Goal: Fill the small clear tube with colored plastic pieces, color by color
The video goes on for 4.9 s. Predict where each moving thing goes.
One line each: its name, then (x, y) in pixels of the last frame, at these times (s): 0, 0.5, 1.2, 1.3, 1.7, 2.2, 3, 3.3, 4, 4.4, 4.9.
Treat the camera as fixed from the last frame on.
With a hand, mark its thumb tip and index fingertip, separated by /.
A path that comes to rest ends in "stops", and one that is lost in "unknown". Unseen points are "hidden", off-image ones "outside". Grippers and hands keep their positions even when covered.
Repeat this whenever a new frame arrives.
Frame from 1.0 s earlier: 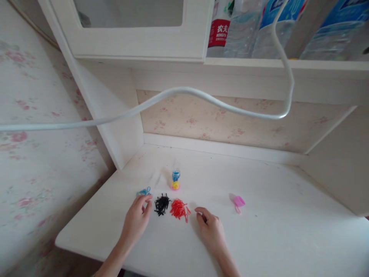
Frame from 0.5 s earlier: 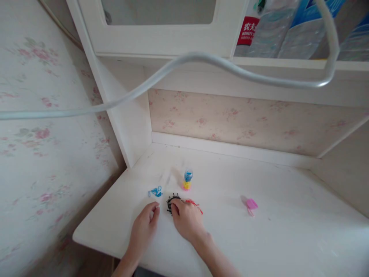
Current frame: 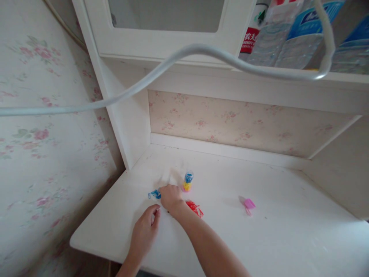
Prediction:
blue plastic clip: hidden hidden hidden hidden hidden hidden hidden (154, 194) (187, 174) (191, 173) hidden
left hand: (158, 211)/(160, 209) (158, 212)/(160, 208) (159, 213)/(161, 209) (159, 213)/(161, 209) (159, 212)/(161, 209) (158, 212)/(159, 211) (159, 200)/(159, 201) (156, 196)/(156, 197) (183, 173)/(183, 174) (189, 172)/(189, 173) (181, 179)/(183, 178)
right hand: (165, 193)/(163, 194) (163, 196)/(163, 194) (196, 169)/(194, 171) (195, 167)/(194, 170) (193, 172)/(189, 174) (203, 185)/(201, 186) (219, 228)/(214, 228) stops

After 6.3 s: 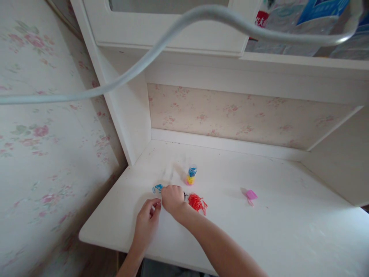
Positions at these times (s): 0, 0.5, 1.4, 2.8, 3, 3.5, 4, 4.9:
blue plastic clip: hidden (184, 180) (194, 166) hidden hidden hidden hidden hidden
blue plastic clip: hidden hidden hidden (161, 181) (187, 173) (195, 166) hidden hidden
left hand: (159, 203)/(161, 201) (162, 204)/(162, 201) (163, 204)/(164, 201) (161, 183)/(160, 184) (184, 175)/(183, 174) (194, 167)/(193, 168) (183, 171)/(184, 170) (158, 189)/(160, 184)

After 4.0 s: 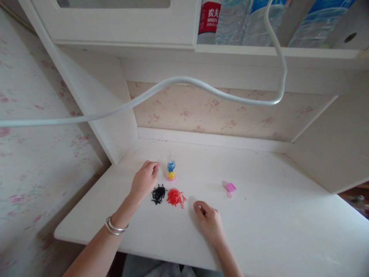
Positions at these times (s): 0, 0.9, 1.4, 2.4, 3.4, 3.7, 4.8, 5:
left hand: (157, 167)/(160, 166) (136, 186)/(139, 180) (139, 183)/(140, 184) (134, 183)/(137, 180) (136, 183)/(139, 181) (135, 184)/(137, 179) stops

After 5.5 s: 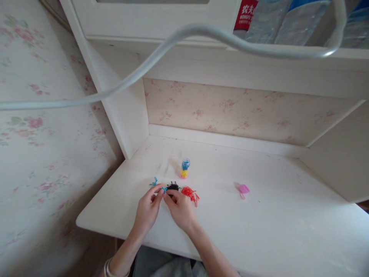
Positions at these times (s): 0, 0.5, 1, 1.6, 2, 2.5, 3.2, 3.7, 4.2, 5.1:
blue plastic clip: (165, 189) (166, 194) (188, 158) (185, 161) hidden hidden hidden hidden hidden hidden
blue plastic clip: (163, 189) (158, 189) (152, 192) (153, 193) (153, 194) (152, 195) (153, 195) (154, 192) (181, 160) hidden
left hand: (163, 190)/(162, 185) (155, 192)/(157, 188) (151, 196)/(153, 193) (151, 196)/(154, 192) (152, 196)/(153, 194) (152, 196)/(153, 194) (153, 196)/(153, 194) (153, 196)/(153, 194) (180, 159)/(180, 159) (177, 168)/(176, 168)
right hand: (167, 195)/(165, 195) (172, 194)/(168, 198) (194, 158)/(191, 163) (187, 159)/(187, 161) (188, 160)/(186, 161) (190, 158)/(186, 160) (190, 168)/(184, 166) (204, 168)/(196, 165) (221, 205)/(216, 206) (222, 207)/(217, 209)

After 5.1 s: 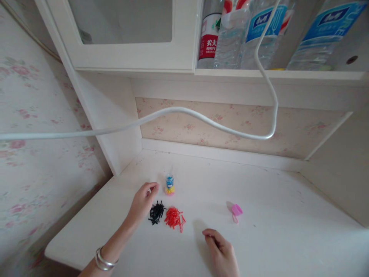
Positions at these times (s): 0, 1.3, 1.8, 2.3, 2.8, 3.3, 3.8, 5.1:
blue plastic clip: hidden (131, 204) (149, 231) (148, 238) (150, 244) (156, 230) (167, 176) hidden
left hand: (158, 187)/(159, 186) (128, 203)/(131, 204) (144, 230)/(148, 230) (146, 237)/(148, 246) (147, 242)/(150, 248) (144, 239)/(149, 245) (144, 239)/(147, 249) (132, 209)/(134, 206)
right hand: (206, 234)/(202, 236) (200, 235)/(199, 237) (164, 240)/(164, 231) (148, 248)/(148, 239) (149, 249)/(148, 252) (158, 232)/(157, 241) (170, 175)/(168, 177) (192, 223)/(190, 223)

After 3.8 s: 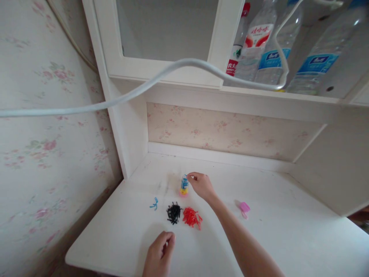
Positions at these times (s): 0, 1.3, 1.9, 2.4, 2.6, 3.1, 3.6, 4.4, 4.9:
blue plastic clip: (152, 206) (152, 206) (152, 202) (182, 178) (185, 176) hidden hidden hidden hidden
left hand: (175, 236)/(176, 246) (152, 210)/(152, 208) (153, 202)/(153, 204) (182, 179)/(182, 179) (185, 175)/(185, 176) (179, 177)/(184, 175) (178, 185)/(187, 180) (178, 182)/(186, 180) (181, 185)/(187, 186)
right hand: (190, 176)/(186, 179) (212, 220)/(208, 221) (213, 223)/(206, 222) stops

